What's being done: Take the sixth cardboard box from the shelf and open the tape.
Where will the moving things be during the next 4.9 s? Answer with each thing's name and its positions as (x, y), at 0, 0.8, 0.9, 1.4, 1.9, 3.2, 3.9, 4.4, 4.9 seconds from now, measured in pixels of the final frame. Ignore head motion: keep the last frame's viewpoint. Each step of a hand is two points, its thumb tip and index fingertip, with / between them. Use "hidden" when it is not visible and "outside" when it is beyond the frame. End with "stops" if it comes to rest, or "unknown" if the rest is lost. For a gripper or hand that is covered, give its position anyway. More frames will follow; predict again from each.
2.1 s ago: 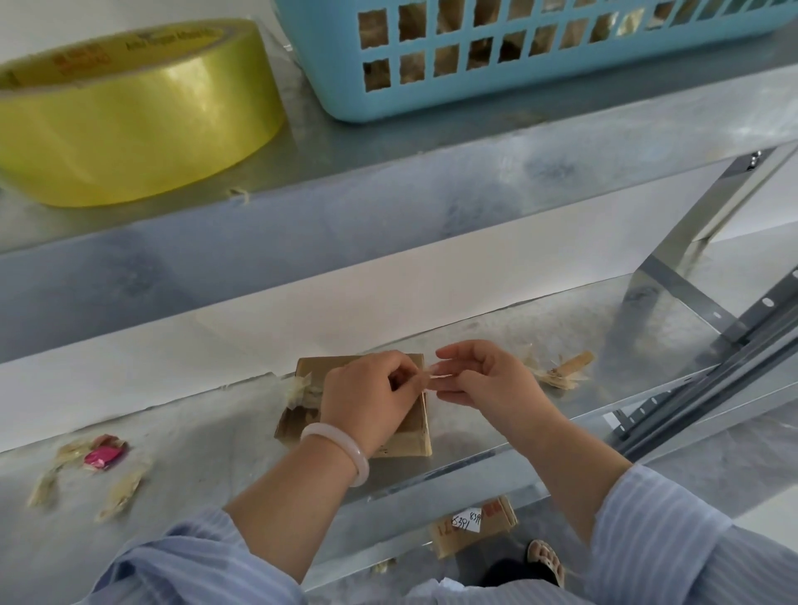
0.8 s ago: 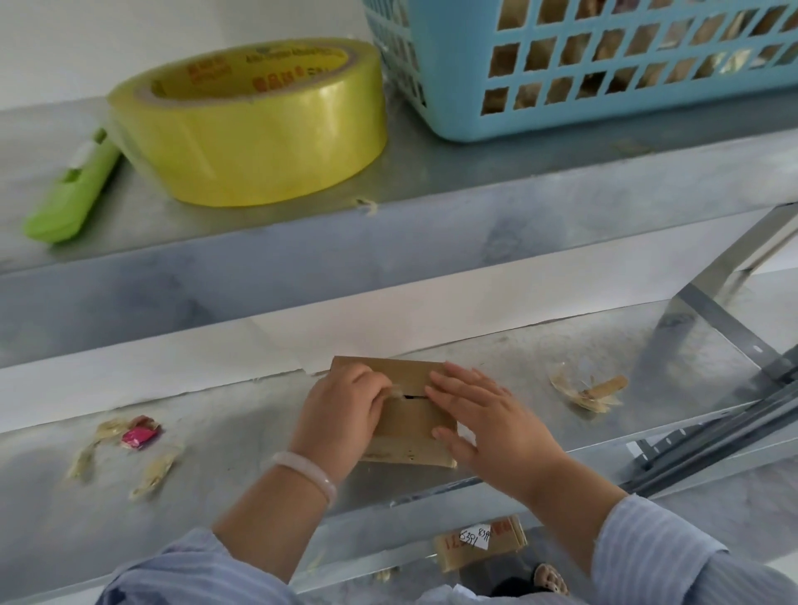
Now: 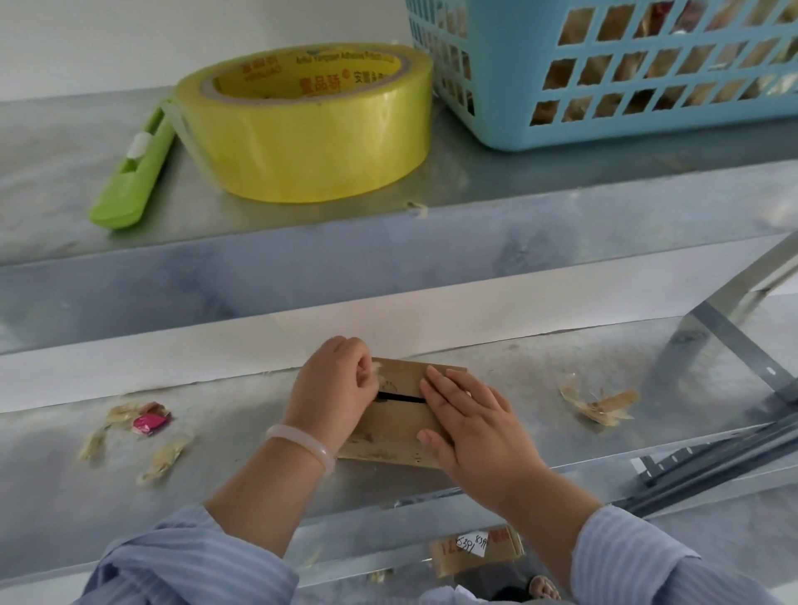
small cardboard box with white shipping label: (404, 413) (393, 409) stops
crumpled strip of packing tape: (377, 372) (363, 378) (335, 374) (339, 383) (325, 394) (319, 409) (326, 401) (327, 406) (282, 403)
left hand: (366, 375)/(365, 375) (357, 371)/(356, 376) (325, 366)/(323, 368) (349, 393)/(338, 364) (321, 383)/(333, 375) (310, 408)/(314, 408) (327, 408)/(333, 399) (330, 403)/(331, 393) (303, 395)/(290, 387)
right hand: (421, 426)/(421, 380) (399, 434)/(405, 378) (398, 433)/(401, 373) (398, 433)/(403, 379) stops

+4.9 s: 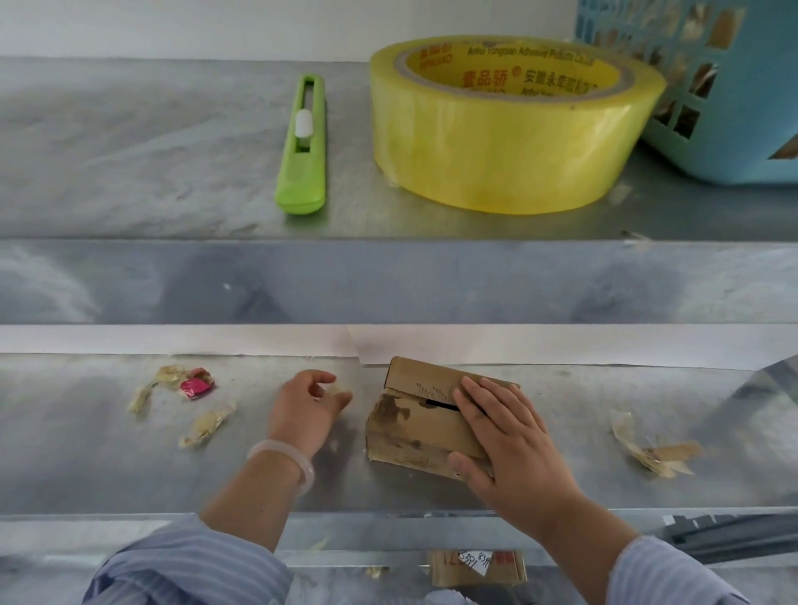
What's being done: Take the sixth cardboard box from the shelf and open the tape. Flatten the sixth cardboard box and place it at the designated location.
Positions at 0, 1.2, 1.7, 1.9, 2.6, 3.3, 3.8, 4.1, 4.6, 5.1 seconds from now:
small cardboard box with white shipping label: (439, 419) (454, 422) (460, 406) (457, 408) (461, 420) (477, 429) (473, 421) (457, 400) (468, 398) (465, 420)
crumpled strip of packing tape: (329, 393) (260, 415) stops
left hand: (348, 388)/(337, 377) (429, 413)/(415, 364) (448, 398)/(416, 384) (433, 400)/(414, 374) (398, 461)/(427, 412) (451, 454)/(450, 400) (444, 443)/(411, 364) (437, 429)/(373, 320) (452, 468)/(423, 354) (420, 391)/(369, 322)
right hand: (450, 451)/(455, 391) (472, 454)/(470, 400) (462, 408)/(521, 333) (478, 392)/(524, 333) (552, 458)/(520, 433) (529, 436)/(547, 415) (531, 443)/(543, 399) (540, 440)/(536, 399) (503, 391)/(526, 344) (559, 340)/(533, 344)

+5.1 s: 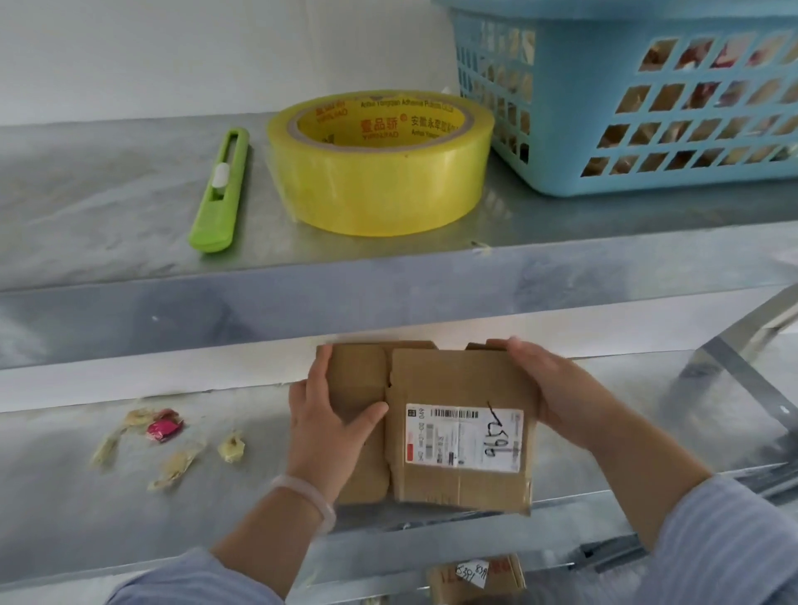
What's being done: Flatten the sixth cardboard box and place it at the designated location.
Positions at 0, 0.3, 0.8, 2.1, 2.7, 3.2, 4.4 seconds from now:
small cardboard box with white shipping label: (426, 424) (421, 445) (416, 451) (416, 450) (416, 449) (416, 448) (423, 470)
left hand: (383, 403)/(327, 342) (371, 428)/(346, 382) (424, 458)/(404, 398) (412, 457)/(388, 396) (410, 458)/(386, 412) (407, 452)/(385, 407) (379, 466)/(343, 423)
right hand: (500, 338)/(484, 346) (480, 443)/(498, 390) (429, 454)/(440, 394) (434, 449)/(445, 388) (438, 442)/(431, 405) (435, 445)/(437, 400) (484, 446)/(503, 402)

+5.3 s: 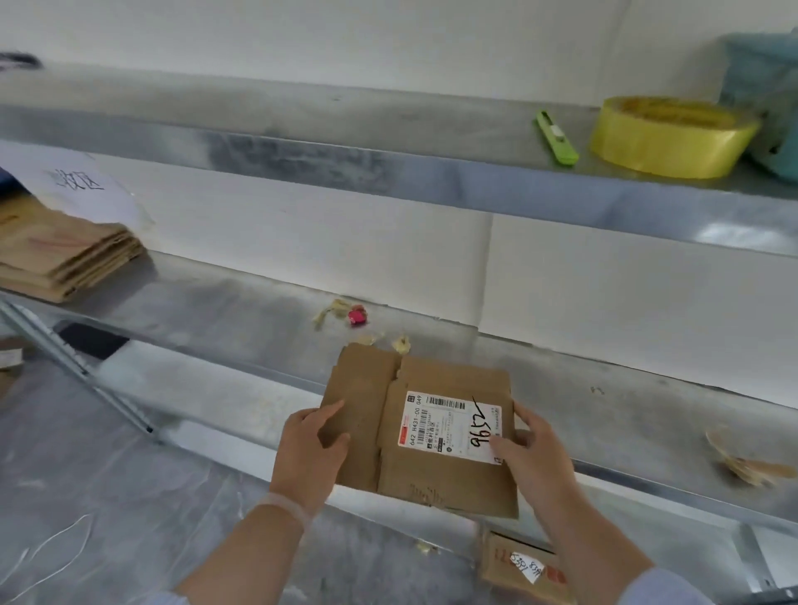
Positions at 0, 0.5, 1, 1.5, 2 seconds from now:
small cardboard box with white shipping label: (421, 430) (143, 369) (46, 295) (21, 250) (40, 251)
left hand: (345, 431)/(341, 400) (56, 383)/(52, 351) outside outside (15, 254)/(35, 244)
right hand: (491, 438)/(506, 400) (217, 372)/(237, 334) (111, 290)/(123, 261) (75, 257)/(99, 238) (74, 266)/(103, 254)

